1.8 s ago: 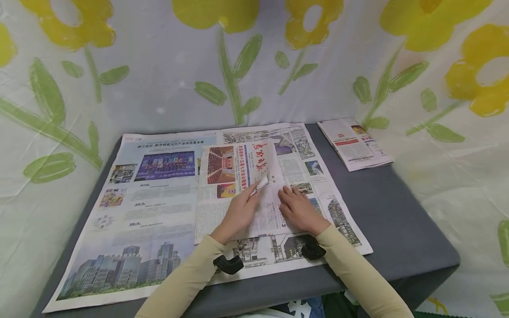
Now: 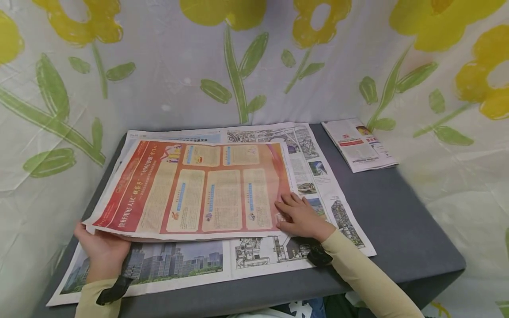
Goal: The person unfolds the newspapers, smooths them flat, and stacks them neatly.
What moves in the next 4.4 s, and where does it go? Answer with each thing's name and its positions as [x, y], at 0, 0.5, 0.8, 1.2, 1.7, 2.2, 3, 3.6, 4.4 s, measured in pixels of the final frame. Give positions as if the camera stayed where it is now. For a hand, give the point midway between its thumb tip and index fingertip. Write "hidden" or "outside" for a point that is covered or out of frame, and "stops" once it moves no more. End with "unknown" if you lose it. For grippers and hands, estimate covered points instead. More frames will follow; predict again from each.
newspaper with red-orange page and photo spread: [203, 189] [207, 191] [210, 191] [213, 191] [212, 190] [215, 195] [243, 209] [248, 191] [247, 192]
right hand: [272, 212] [276, 212] [276, 212] [249, 225] [234, 237] [245, 232] [280, 187] [287, 192] [290, 193]

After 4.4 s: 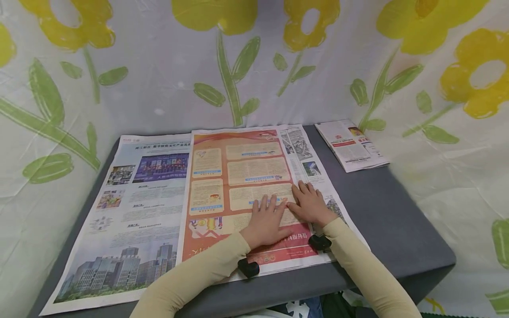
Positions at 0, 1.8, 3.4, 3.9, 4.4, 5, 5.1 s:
newspaper with red-orange page and photo spread: [243, 193] [241, 192] [223, 197] stops
left hand: [283, 213] [236, 176] unknown
right hand: [285, 194] [263, 205] [297, 197] [297, 197] [287, 191] [243, 191] [242, 192]

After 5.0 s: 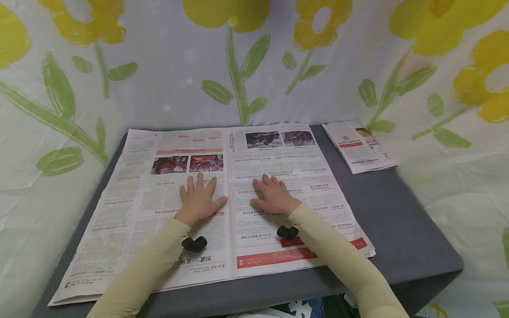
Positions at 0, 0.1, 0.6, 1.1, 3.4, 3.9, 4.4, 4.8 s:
newspaper with red-orange page: [358, 146] [358, 146] [358, 146] [358, 146] [354, 144] [344, 141] [330, 137] [316, 133]
left hand: [215, 187] [217, 188] [207, 189] [153, 189] stops
right hand: [249, 190] [247, 191] [256, 189] [301, 183] [359, 163] unknown

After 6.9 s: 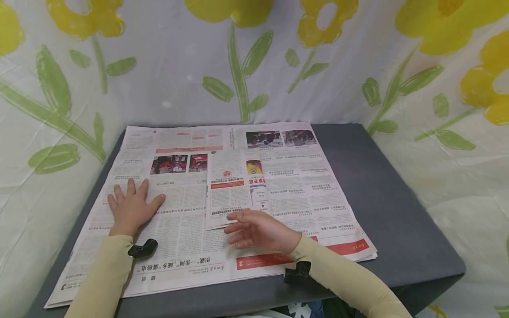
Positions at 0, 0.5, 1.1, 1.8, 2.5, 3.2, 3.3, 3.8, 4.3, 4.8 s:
newspaper with red-orange page: [235, 187] [236, 187] [237, 187] [237, 187] [237, 188] [238, 187] [237, 187] [242, 182] [262, 181] [267, 183]
left hand: [154, 186] [202, 204] [204, 208] stops
right hand: [226, 216] [214, 199] [209, 211] [227, 183] [245, 191] [232, 198] [235, 193] [257, 179] [279, 184] [295, 191]

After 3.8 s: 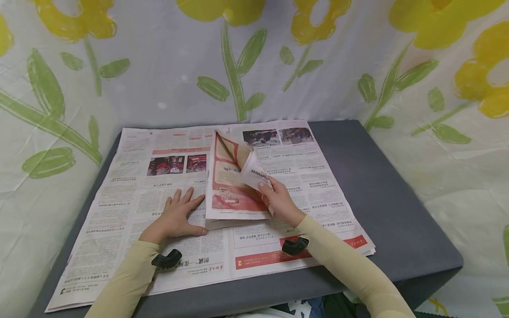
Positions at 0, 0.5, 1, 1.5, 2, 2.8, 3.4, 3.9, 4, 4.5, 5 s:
newspaper with red-orange page: [239, 181] [259, 179] [264, 182] [265, 183] [261, 184] [262, 184] [246, 178] stops
right hand: [254, 178] [276, 182] [292, 189] [326, 186] [298, 183] [254, 214] [266, 187] [266, 184] [268, 184] [294, 199] [293, 206]

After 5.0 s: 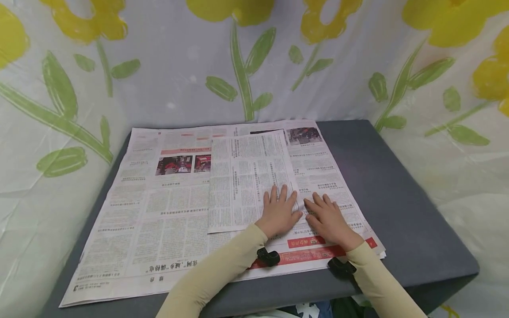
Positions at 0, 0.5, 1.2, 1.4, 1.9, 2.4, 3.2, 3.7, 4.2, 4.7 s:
newspaper with red-orange page: [252, 178] [251, 179] [229, 175] [224, 181] [219, 186] [216, 187] [216, 188] [216, 189] [216, 205] [228, 198]
left hand: [294, 201] [286, 186] [169, 169] [142, 187] [125, 209] [99, 195] [243, 174] unknown
right hand: [302, 207] [294, 208] [305, 209] [311, 208] [312, 208] [303, 204] [219, 220] [224, 222] [246, 217] [256, 192]

